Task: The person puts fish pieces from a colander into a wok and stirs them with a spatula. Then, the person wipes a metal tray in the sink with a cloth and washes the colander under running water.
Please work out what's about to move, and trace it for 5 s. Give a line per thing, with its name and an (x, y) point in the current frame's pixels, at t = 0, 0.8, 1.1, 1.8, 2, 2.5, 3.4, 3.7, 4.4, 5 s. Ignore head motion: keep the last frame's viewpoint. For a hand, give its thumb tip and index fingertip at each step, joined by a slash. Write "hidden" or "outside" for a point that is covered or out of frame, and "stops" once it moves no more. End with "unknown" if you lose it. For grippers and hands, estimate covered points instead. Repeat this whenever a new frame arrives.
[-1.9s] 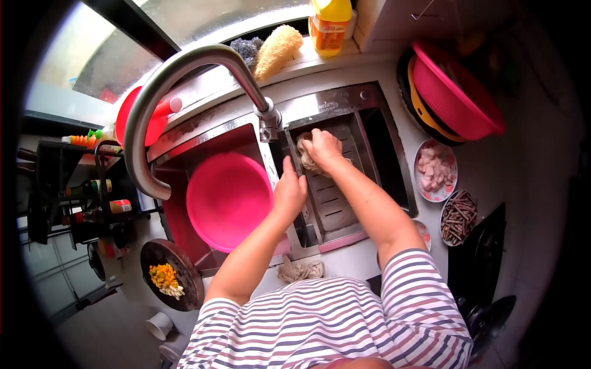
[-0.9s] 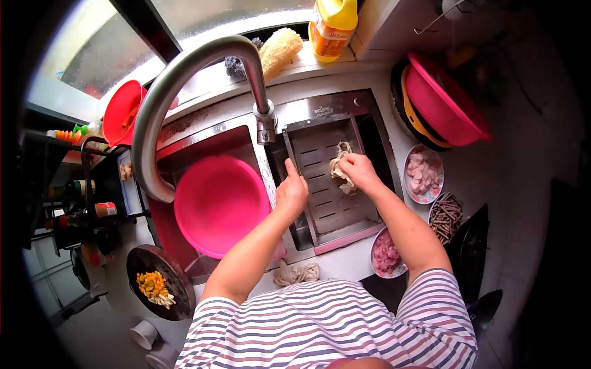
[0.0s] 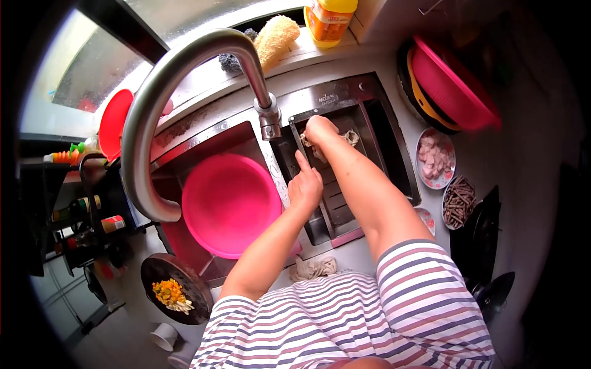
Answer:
slotted metal drain tray: (336, 171) (339, 171) (339, 169) (341, 171) (340, 167) (346, 170) (335, 176) (316, 164) (252, 204) (244, 235)
beige dishcloth: (331, 141) (343, 146) (341, 138) (362, 150) (348, 195) (358, 120) (358, 93) (427, 123) (441, 205) (337, 174)
left hand: (315, 172)/(293, 153) (314, 170)/(294, 153) (315, 170)/(293, 153) (315, 168)/(296, 151) (315, 168)/(296, 151) (316, 168)/(296, 153) (299, 169)/(289, 139) (281, 154)/(277, 141) (278, 157)/(280, 148) (248, 187)/(254, 167)
right hand: (307, 140)/(312, 144) (315, 161)/(318, 162) (306, 132)/(308, 133) (353, 164)/(355, 158) (346, 203)/(347, 199) (364, 118)/(365, 110) (368, 82)/(368, 79) (444, 108)/(441, 101) (434, 215)/(444, 196) (344, 157)/(346, 154)

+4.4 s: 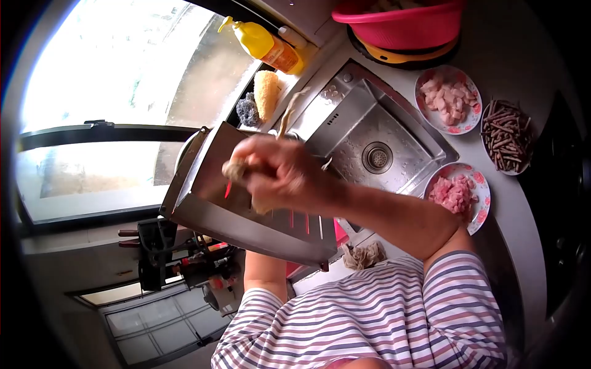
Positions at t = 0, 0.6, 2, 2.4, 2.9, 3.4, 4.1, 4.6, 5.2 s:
slotted metal drain tray: (245, 203) (245, 220) (258, 215) (317, 154) (325, 177) (350, 157) (382, 147) stops
beige dishcloth: (240, 171) (350, 163) hidden hidden (397, 207) (415, 217) (420, 241) (373, 253) (287, 177)
pink plastic colander: (295, 266) (295, 266) (295, 266) (295, 266) (295, 266) (295, 266) (295, 266) (295, 266) (242, 253)
left hand: (250, 174)/(255, 168) (240, 194)/(246, 183) (251, 187)/(258, 181) (274, 147)/(278, 146) (281, 169)/(283, 164) (307, 157)/(307, 157) (345, 149)/(344, 152) (312, 184)/(304, 177) (273, 237)/(268, 234)
right hand: (252, 177)/(241, 164) (348, 147)/(352, 143) (394, 200)/(395, 199) (356, 184)/(358, 179) (397, 224)/(396, 214) (431, 224)/(424, 211) (429, 255)/(418, 249) (388, 263)/(375, 254) (270, 168)/(275, 157)

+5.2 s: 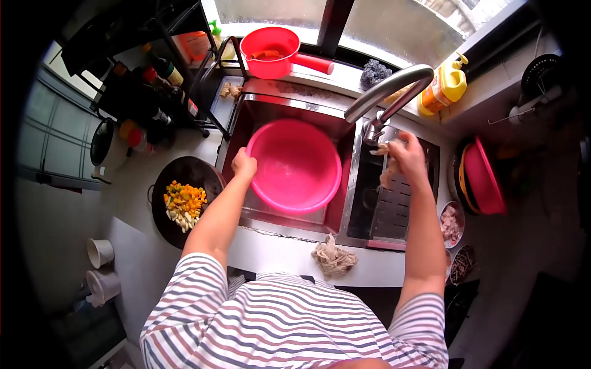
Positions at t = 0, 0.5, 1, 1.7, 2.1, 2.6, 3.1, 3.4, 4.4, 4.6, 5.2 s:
beige dishcloth: (386, 161) (345, 152) (273, 152) (275, 168) (310, 149) (272, 163) (303, 182) (285, 161) (285, 143) (311, 159) (288, 191)
pink plastic colander: (294, 166) (293, 169) (290, 171) (301, 166) (301, 171) (311, 144) (318, 154) (320, 165) (311, 164) stops
left hand: (251, 160)/(246, 152) (248, 156)/(247, 148) (244, 161)/(245, 148) (256, 143)/(261, 131) (261, 145)/(265, 133) (266, 113)/(273, 100) (289, 126)/(296, 114) (293, 139)/(291, 130) (286, 140)/(282, 132) (286, 144)/(285, 135) (289, 141)/(289, 130)
right hand: (392, 144)/(396, 142) (348, 150)/(352, 143) (256, 153)/(258, 151) (255, 178)/(253, 168) (313, 143)/(311, 143) (276, 185)/(274, 178) (294, 183)/(297, 177) (287, 144)/(281, 147) (279, 140)/(276, 140) (313, 153)/(313, 149) (285, 194)/(284, 191)

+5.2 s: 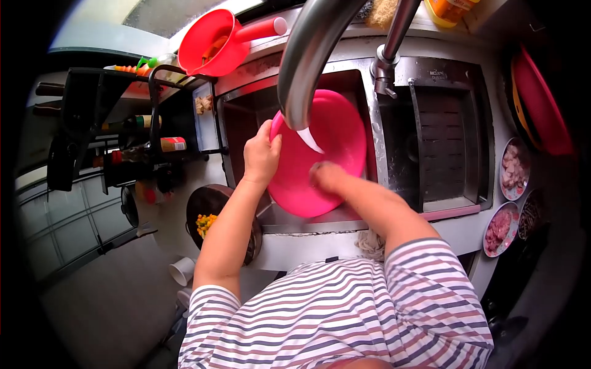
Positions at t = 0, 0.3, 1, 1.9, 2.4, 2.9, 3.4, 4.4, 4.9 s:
beige dishcloth: (316, 173) hidden hidden (337, 161) (329, 145) (324, 135) (341, 183) (323, 120) (298, 148)
pink plastic colander: (316, 154) (311, 158) (315, 154) (285, 167) (296, 165) (273, 169) (285, 160) (282, 159) (278, 150)
left hand: (279, 137)/(273, 124) (277, 138)/(273, 129) (288, 137)/(281, 122) (264, 145)/(268, 137) (275, 157)/(273, 145) (222, 169)/(224, 150) (232, 154)/(239, 148) (236, 161)/(241, 154) (237, 156)/(241, 161)
right hand: (314, 177)/(312, 174) (314, 126)/(314, 124) (302, 116)/(298, 113) (344, 173)/(347, 164) (286, 180)/(286, 175) (310, 116)/(309, 114) (338, 179)/(337, 175) (318, 130)/(320, 126) (283, 115)/(288, 114)

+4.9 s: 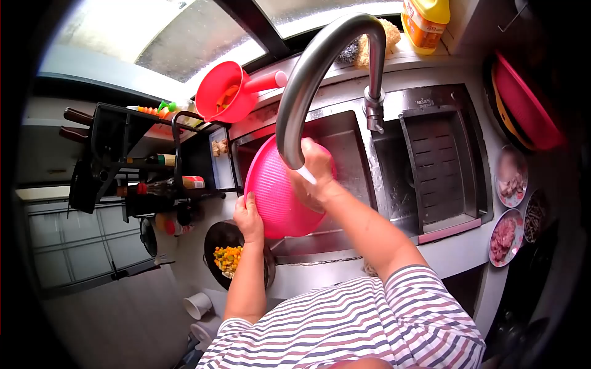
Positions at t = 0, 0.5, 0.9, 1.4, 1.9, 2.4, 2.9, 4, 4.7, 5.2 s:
beige dishcloth: (303, 184) (328, 148) (316, 156) (340, 171) (280, 166) (337, 191) (289, 173) (328, 189) (299, 177) (278, 169)
pink plastic colander: (286, 187) (290, 188) (288, 187) (290, 204) (295, 204) (281, 205) (291, 210) (288, 207) (278, 214) (285, 203)
left hand: (251, 193)/(255, 198) (253, 199)/(257, 204) (247, 198)/(255, 200) (254, 208)/(261, 204) (273, 196)/(274, 187) (271, 228)/(267, 212) (291, 218)/(288, 205) (261, 210)/(269, 201) (290, 227)/(286, 215) (279, 212)/(277, 201)
right hand: (288, 157)/(292, 155) (306, 155)/(300, 151) (306, 138)/(306, 141) (338, 153)/(336, 150) (281, 167)/(281, 162) (335, 176)/(339, 177) (288, 168)/(289, 167) (321, 207)/(326, 205) (271, 169)/(274, 167) (262, 199)/(264, 194)

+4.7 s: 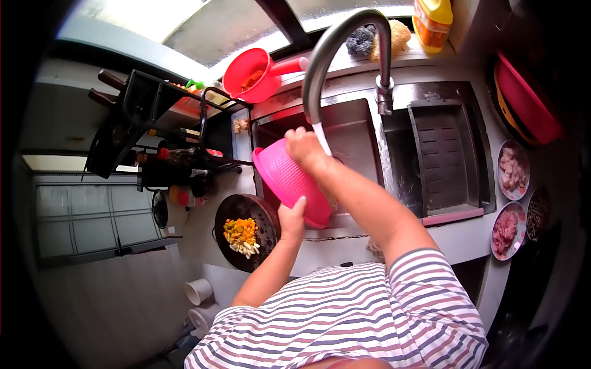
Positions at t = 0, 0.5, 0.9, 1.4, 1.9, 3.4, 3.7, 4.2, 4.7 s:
beige dishcloth: (314, 150) (296, 141) (333, 151) (342, 160) (326, 141) (336, 152) (347, 169) (329, 168) (331, 156)
pink plastic colander: (292, 183) (299, 173) (309, 177) (308, 177) (310, 173) (307, 181) (302, 177) (296, 173) (307, 175)
left hand: (302, 195)/(299, 185) (293, 180)/(292, 171) (285, 173)/(289, 167) (292, 174)/(294, 166) (294, 170)/(296, 164) (288, 189)/(294, 181) (285, 183)/(293, 177) (307, 193)/(305, 186) (304, 185)/(305, 177)
right hand: (289, 142)/(292, 141) (279, 166)/(281, 163) (324, 149)/(329, 151) (335, 147)/(338, 149) (321, 134)/(326, 135) (327, 146)/(330, 153) (305, 169)/(310, 168) (328, 155)/(328, 158) (325, 148)/(330, 148)

